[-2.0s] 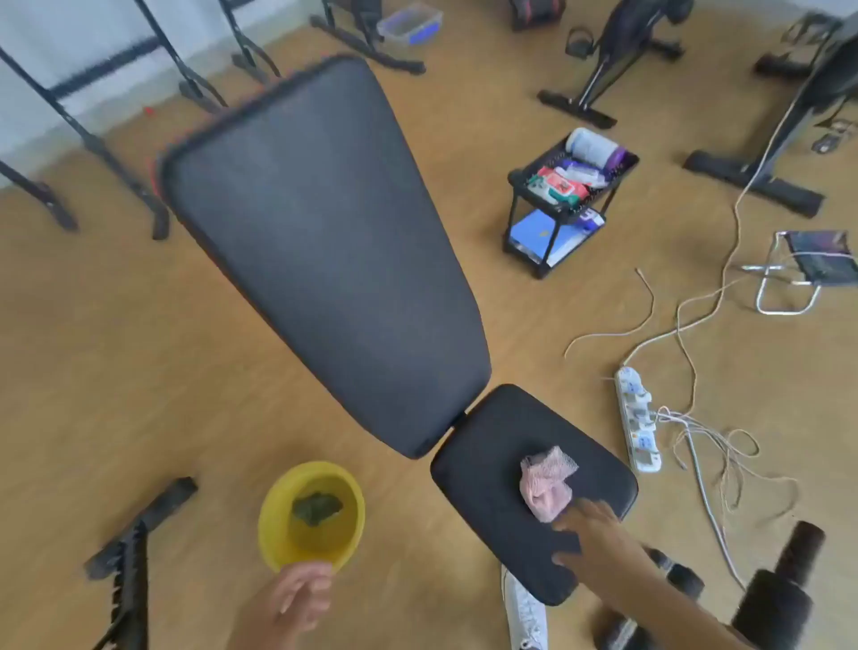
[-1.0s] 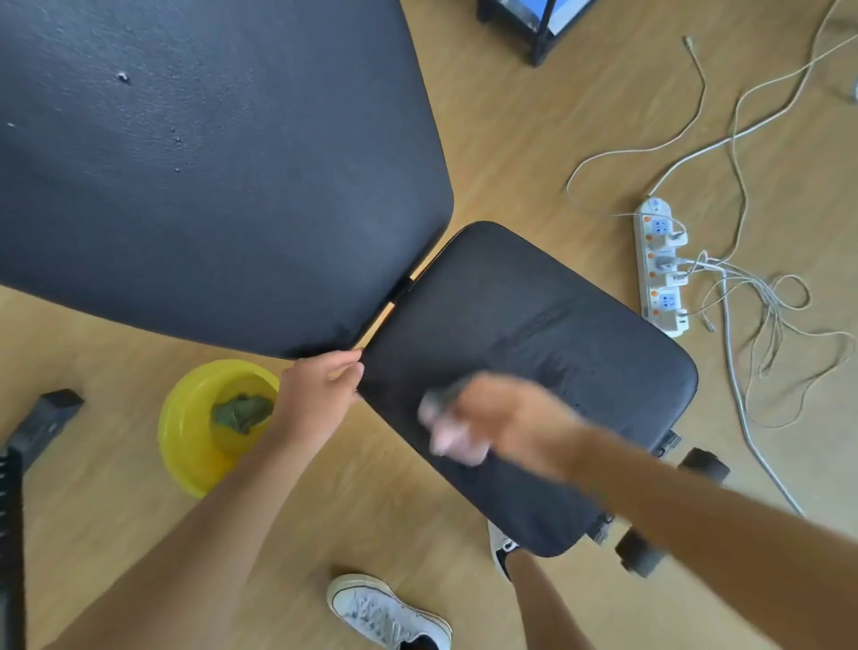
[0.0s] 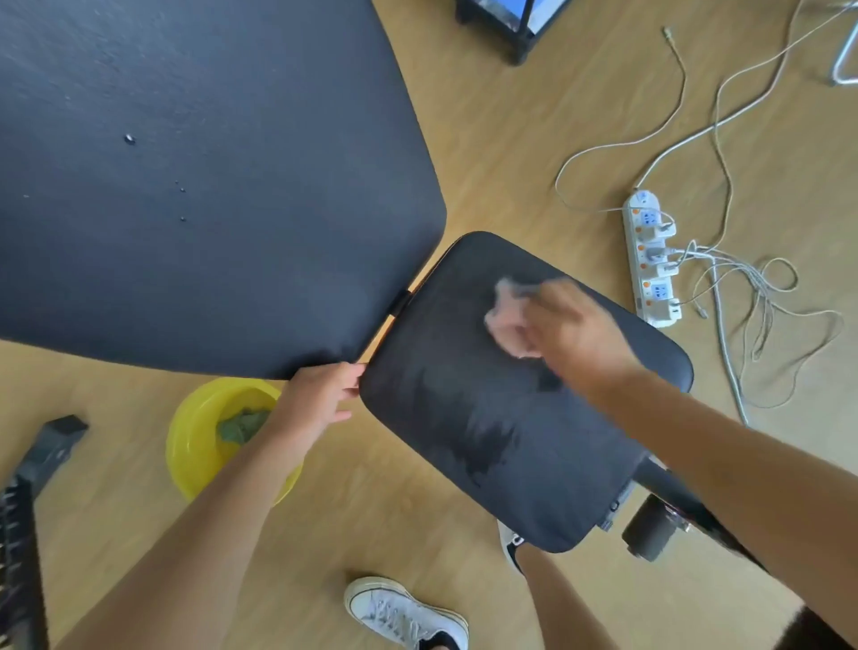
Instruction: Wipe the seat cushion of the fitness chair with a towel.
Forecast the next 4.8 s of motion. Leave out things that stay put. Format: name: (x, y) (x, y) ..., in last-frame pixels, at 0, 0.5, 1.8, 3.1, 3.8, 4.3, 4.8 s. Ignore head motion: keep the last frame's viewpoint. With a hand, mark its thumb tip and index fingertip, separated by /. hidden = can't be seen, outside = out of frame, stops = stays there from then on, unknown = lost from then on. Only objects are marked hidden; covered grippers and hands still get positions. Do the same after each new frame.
pink towel: (511, 319) (598, 356) (493, 230) (612, 515) (487, 471) (401, 442) outside
left hand: (349, 371)/(365, 367) (385, 382)/(359, 363) (386, 383)/(362, 365) (389, 389)/(363, 367) (385, 389)/(362, 367) (374, 378)/(364, 364) (297, 543)/(285, 495)
right hand: (535, 322)/(519, 318) (612, 373)/(609, 389) (504, 230)/(529, 242) (606, 520)/(610, 567) unknown

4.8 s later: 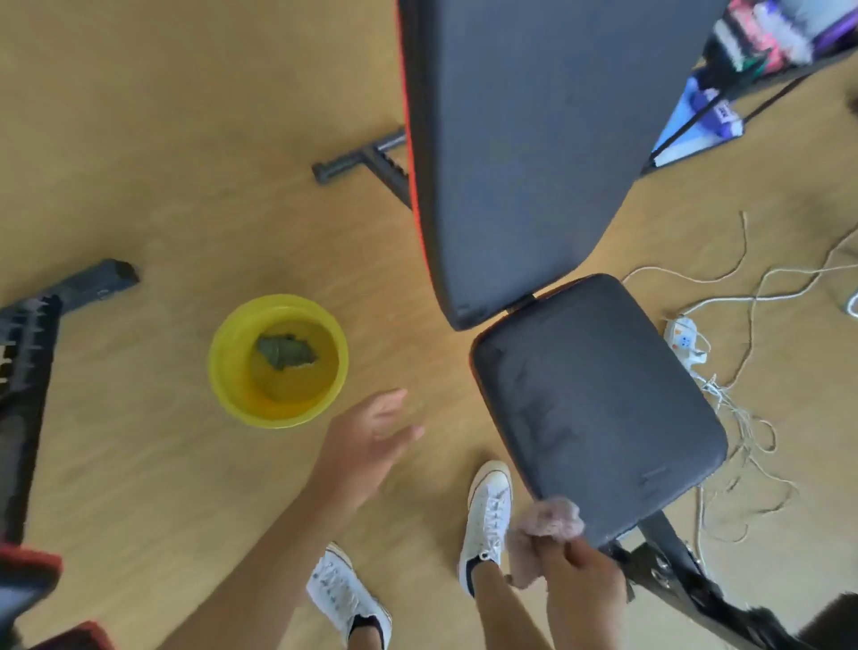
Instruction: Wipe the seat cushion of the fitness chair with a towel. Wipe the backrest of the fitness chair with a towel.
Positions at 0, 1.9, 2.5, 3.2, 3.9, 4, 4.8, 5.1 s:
pink towel: (542, 531) outside outside outside outside outside outside outside
left hand: (425, 428)/(409, 393) outside outside outside outside outside outside outside
right hand: (515, 514)/(524, 554) outside outside outside outside outside outside outside

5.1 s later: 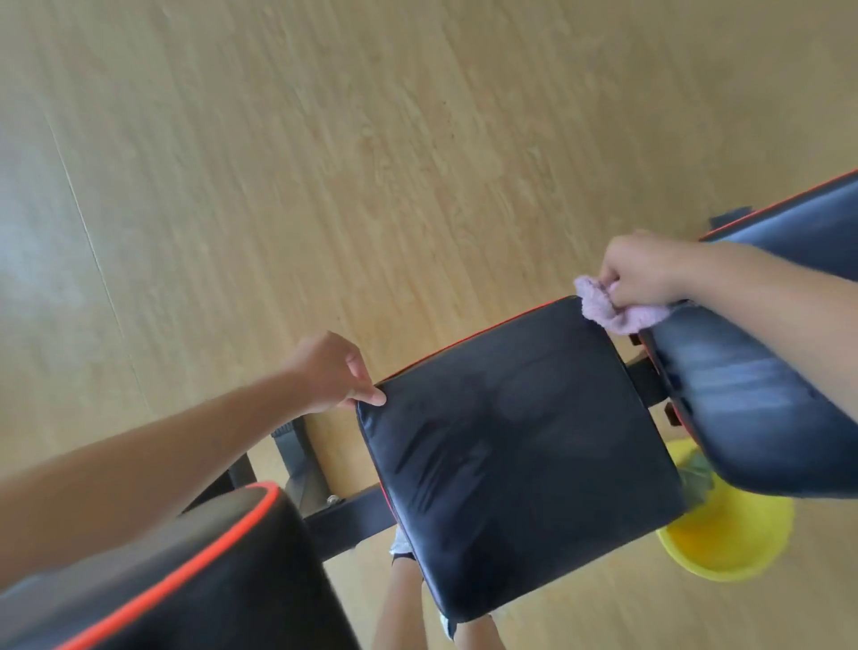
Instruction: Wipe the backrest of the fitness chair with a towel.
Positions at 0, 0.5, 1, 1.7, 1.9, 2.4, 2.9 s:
pink towel: (614, 310) (611, 355) (651, 437) (579, 567) (483, 607) (364, 441) (403, 529)
right hand: (606, 294)/(613, 305) (610, 334)/(649, 354) (652, 409)/(671, 451) (585, 564)/(580, 581) (493, 584)/(486, 620) (350, 447)/(340, 447) (454, 517)/(403, 524)

